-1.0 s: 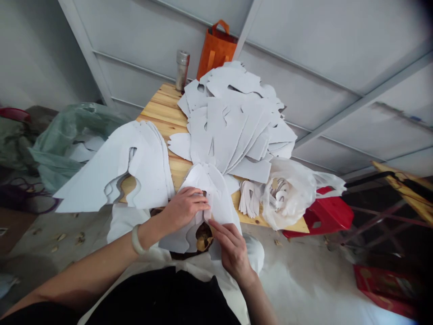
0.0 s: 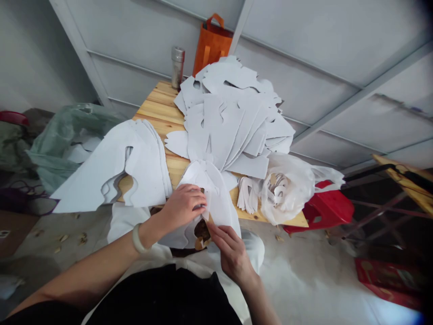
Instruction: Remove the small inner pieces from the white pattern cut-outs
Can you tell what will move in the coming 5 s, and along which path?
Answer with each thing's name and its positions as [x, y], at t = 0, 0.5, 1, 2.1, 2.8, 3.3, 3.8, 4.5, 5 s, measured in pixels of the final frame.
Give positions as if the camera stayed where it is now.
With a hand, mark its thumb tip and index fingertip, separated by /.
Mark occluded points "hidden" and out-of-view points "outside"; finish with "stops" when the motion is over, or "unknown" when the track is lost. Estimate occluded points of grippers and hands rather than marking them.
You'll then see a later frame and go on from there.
large white pattern cut-out: [208, 203] [208, 203] [208, 203] [202, 206] [208, 202] [160, 183] [118, 167] [122, 167] [122, 167]
brown backing paper strip: [206, 233] [208, 240] [202, 274] hidden hidden hidden hidden hidden hidden
small white U-shaped piece: [248, 192] [248, 192] [248, 192] [248, 192] [248, 192] [248, 192] [249, 186] [233, 212] [212, 209]
left hand: [206, 208]/[206, 206] [205, 208]/[206, 207] [206, 215]/[207, 206] [195, 173]/[192, 169] [188, 165]/[187, 164] unknown
right hand: [225, 243]/[205, 233] [229, 259]/[208, 247] [222, 280]/[207, 272] [218, 251]/[214, 260] [222, 247]/[215, 253] [248, 207]/[242, 205] [246, 193]/[246, 195] [243, 212]/[235, 215] [222, 220]/[221, 229]

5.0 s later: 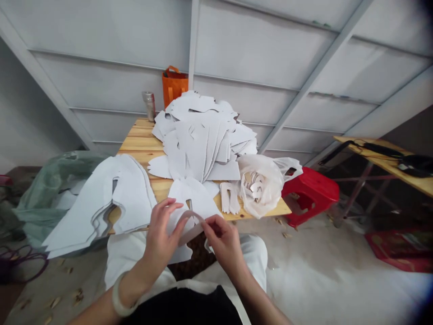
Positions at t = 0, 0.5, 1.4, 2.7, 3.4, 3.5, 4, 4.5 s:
small white U-shaped piece: [191, 216] [194, 225] [196, 227] [195, 233] [193, 235] [193, 235] [198, 233] [195, 231]
left hand: [187, 217]/[188, 210] [188, 232]/[198, 226] [190, 233]/[200, 227] [191, 233]/[194, 229] [190, 231]/[193, 233] [190, 231]/[191, 233] [186, 220]/[188, 226] [196, 234]/[193, 237]
right hand: [202, 223]/[204, 232] [194, 225]/[193, 235] [195, 225]/[192, 235] [194, 231]/[193, 239] [194, 234]/[194, 243] [193, 235]/[194, 244] [205, 234]/[205, 241] [198, 234]/[199, 240]

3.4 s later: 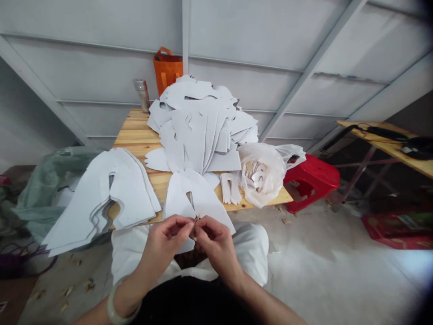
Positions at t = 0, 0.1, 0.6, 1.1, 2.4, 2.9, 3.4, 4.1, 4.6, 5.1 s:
small white U-shaped piece: [194, 228] [194, 228] [199, 226] [196, 224] [195, 215] [192, 213] [190, 202] stops
left hand: [191, 224]/[194, 226] [191, 224]/[192, 226] [186, 213]/[189, 219] [197, 227]/[194, 230] [186, 223]/[178, 212] [188, 210]/[178, 204] [185, 199]/[184, 199] stops
right hand: [195, 227]/[195, 236] [194, 228]/[195, 237] [207, 227]/[206, 233] [199, 227]/[201, 233] [206, 220]/[209, 226] [202, 213]/[208, 194] [199, 199]/[198, 198] stops

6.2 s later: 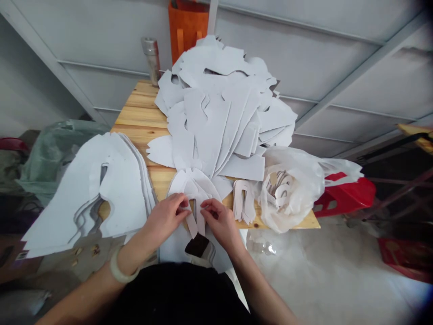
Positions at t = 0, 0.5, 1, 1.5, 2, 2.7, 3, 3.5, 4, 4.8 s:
brown backing paper strip: hidden hidden hidden hidden hidden hidden hidden [200, 240] [201, 244] [199, 260]
left hand: [187, 209]/[187, 208] [185, 203]/[193, 193] [186, 203]/[193, 195] [187, 203]/[196, 200] [189, 208]/[198, 203] [188, 207]/[198, 203] [188, 207]/[198, 203] [186, 206]/[198, 203] [198, 212]/[197, 207] [197, 212]/[197, 206]
right hand: [203, 210]/[201, 209] [203, 211]/[200, 209] [203, 211]/[200, 209] [202, 211]/[200, 209] [203, 213]/[201, 210] [205, 221]/[204, 212] [206, 227]/[205, 216] [202, 244]/[200, 231] [206, 255]/[200, 235] [215, 296]/[204, 279]

